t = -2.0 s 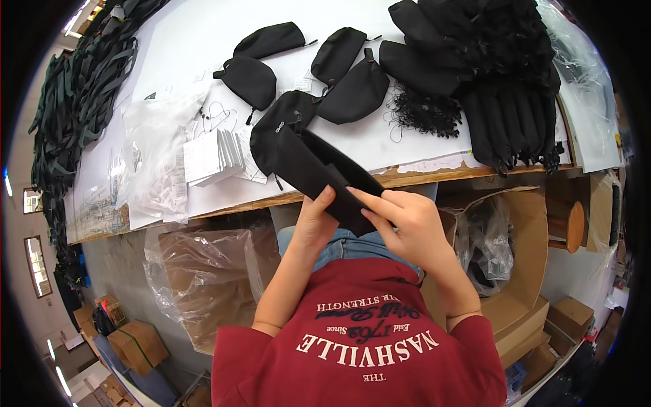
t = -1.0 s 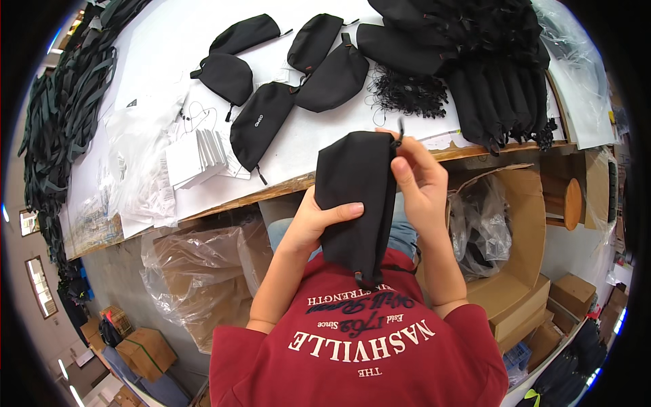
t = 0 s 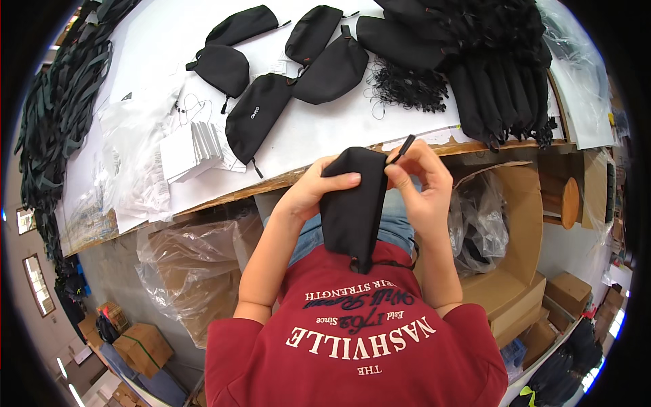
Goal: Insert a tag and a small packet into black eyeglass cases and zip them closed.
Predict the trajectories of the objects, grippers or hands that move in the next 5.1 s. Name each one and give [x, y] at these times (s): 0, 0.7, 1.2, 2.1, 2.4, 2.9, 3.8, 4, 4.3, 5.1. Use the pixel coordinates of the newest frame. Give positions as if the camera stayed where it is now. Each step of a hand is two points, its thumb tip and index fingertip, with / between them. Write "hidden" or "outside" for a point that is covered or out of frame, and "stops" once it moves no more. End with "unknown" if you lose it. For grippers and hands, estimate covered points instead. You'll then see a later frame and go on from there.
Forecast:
black zippered eyeglass case: [353, 206] [303, 173] [324, 158] [352, 189] [436, 114] [544, 81] [538, 93] [543, 95] [540, 91] [540, 91]
left hand: [355, 175]/[367, 161] [283, 113]/[301, 127] [283, 125]/[306, 121] [308, 187]/[304, 175] [296, 160]/[303, 130] [335, 189]/[344, 184] [194, 170]/[198, 158] [181, 160]/[176, 149] [170, 152]/[141, 153] [188, 158]/[164, 152]
right hand: [384, 166]/[395, 164] [340, 239]/[344, 229] [356, 214]/[335, 186] [401, 215]/[395, 185] [460, 160]/[465, 134] [544, 112]/[556, 101] [549, 121]/[555, 106] [558, 125]/[565, 114] [419, 112]/[420, 107] [381, 72]/[387, 72]

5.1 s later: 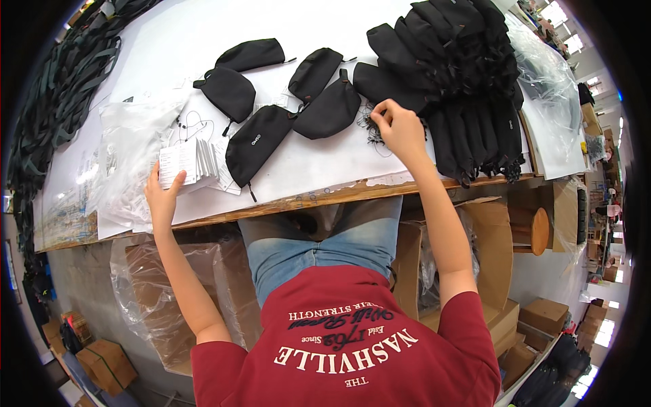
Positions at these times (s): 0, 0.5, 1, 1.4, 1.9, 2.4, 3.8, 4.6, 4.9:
black and white hang tag: [177, 165] [174, 167] [176, 184] [283, 158] [391, 144] [390, 156] [327, 201] [334, 228] [328, 251]
thin black tag string: [377, 118] [412, 83] [426, 47] [359, 124] [429, 168] [445, 191] [361, 191] [366, 204] [346, 228]
left hand: [183, 173]/[158, 163] [170, 169]/[153, 165] [166, 190]/[153, 178] [268, 190]/[260, 179] [379, 147]/[365, 125] [377, 159]/[370, 137] [332, 204]/[319, 192] [343, 230]/[334, 221] [322, 221]/[327, 225]
right hand: [373, 115]/[379, 116] [408, 77]/[413, 78] [425, 39]/[431, 27] [360, 129]/[360, 111] [436, 175]/[441, 168] [453, 192]/[459, 186] [362, 202]/[370, 179] [363, 210]/[368, 202] [353, 231]/[354, 225]

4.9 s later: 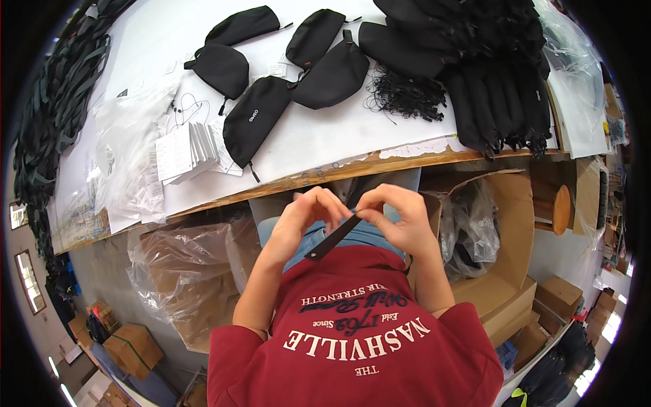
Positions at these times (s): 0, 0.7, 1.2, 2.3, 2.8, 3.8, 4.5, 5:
black zippered eyeglass case: [254, 118] [251, 118] [251, 118] [283, 150] [286, 155] [287, 160] [285, 164] [325, 147]
black and white hang tag: [334, 237] [349, 205] [354, 202] [329, 210] [349, 196] [336, 196] [347, 200] [354, 202]
thin black tag string: [353, 211] [358, 191] [360, 192] [322, 192] [337, 195] [338, 207] hidden hidden
left hand: [324, 206]/[332, 208] [299, 92]/[294, 82] [306, 95]/[297, 88] [312, 192]/[312, 191] [318, 199]/[318, 199] [333, 211]/[331, 210] [357, 256]/[355, 251] unknown
right hand: [361, 213]/[363, 206] [361, 197]/[360, 201] [365, 198]/[360, 201] [331, 201]/[330, 193] [365, 188]/[362, 182] [343, 204]/[341, 194] [308, 206]/[284, 172] [357, 155]/[350, 145]

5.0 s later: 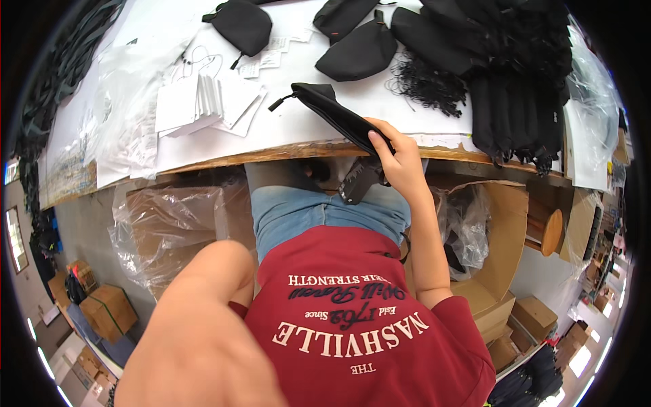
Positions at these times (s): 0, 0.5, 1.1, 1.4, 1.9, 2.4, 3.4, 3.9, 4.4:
black zippered eyeglass case: [341, 120] [335, 148] [308, 156] [313, 143] [308, 129] stops
black and white hang tag: [358, 183] [358, 184] [358, 186] [359, 186] [361, 172] [403, 193] [404, 101] [354, 103] [330, 117]
right hand: [371, 135]/[365, 123] [377, 168]/[368, 148] [353, 177]/[340, 158] [345, 125]/[334, 114] [350, 174]/[364, 157] [394, 185]/[396, 178] [411, 100]/[407, 107] [370, 104]/[373, 92] [345, 121]/[342, 106]

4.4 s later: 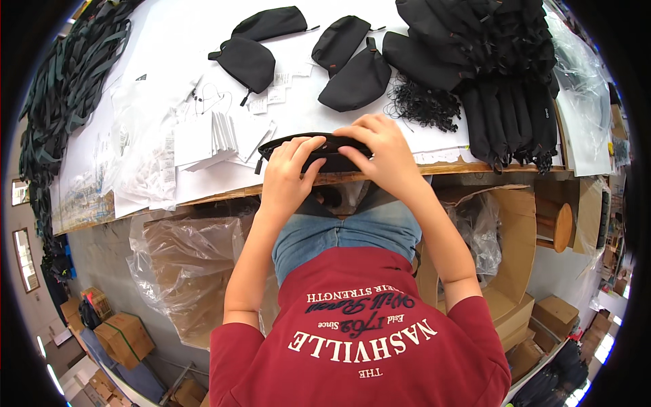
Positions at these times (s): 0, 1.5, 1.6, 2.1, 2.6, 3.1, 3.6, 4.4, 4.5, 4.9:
left hand: [321, 161]/[321, 137] [327, 162]/[323, 151] [327, 161]/[323, 150] [329, 169]/[321, 153] [274, 99]/[267, 91] [252, 100]/[252, 90] [321, 161]/[316, 148] [320, 162]/[318, 155] [320, 162]/[317, 153] [308, 167]/[288, 146]
right hand: [350, 147]/[346, 134] [371, 153]/[372, 153] [371, 151]/[372, 150] [388, 154]/[387, 153] [387, 157]/[382, 156] [380, 160]/[375, 157] [381, 159]/[375, 156] [363, 165]/[365, 150] [362, 164]/[363, 152] [365, 183]/[368, 173]

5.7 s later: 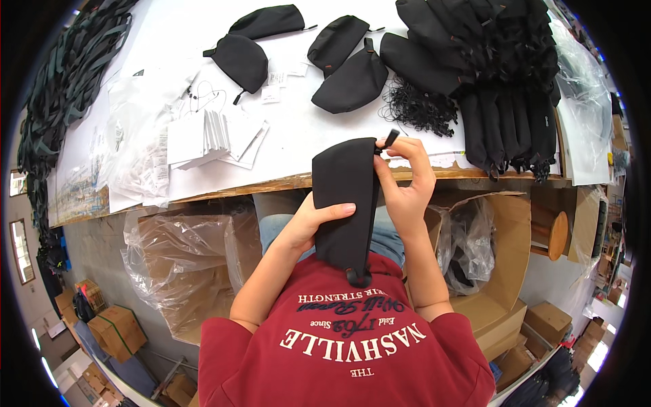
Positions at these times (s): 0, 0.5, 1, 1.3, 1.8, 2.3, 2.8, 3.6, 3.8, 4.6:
black zippered eyeglass case: [344, 203] [330, 173] [311, 163] [308, 161] [291, 157] [296, 161] [302, 163] [339, 161] [350, 176] [526, 118]
left hand: [350, 207]/[354, 188] [329, 168]/[338, 163] [300, 145]/[318, 154] [300, 145]/[311, 157] [282, 144]/[295, 152] [283, 149]/[305, 152] [290, 146]/[307, 157] [301, 162]/[305, 149] [309, 176]/[279, 133] [322, 174]/[331, 175]
right hand: [375, 156]/[383, 145] [358, 190]/[364, 183] [338, 229]/[344, 220] [342, 219]/[348, 211] [338, 241]/[349, 236] [342, 225]/[344, 212] [343, 230]/[341, 223] [372, 194]/[371, 159] [387, 191]/[395, 158] [541, 152]/[548, 148]

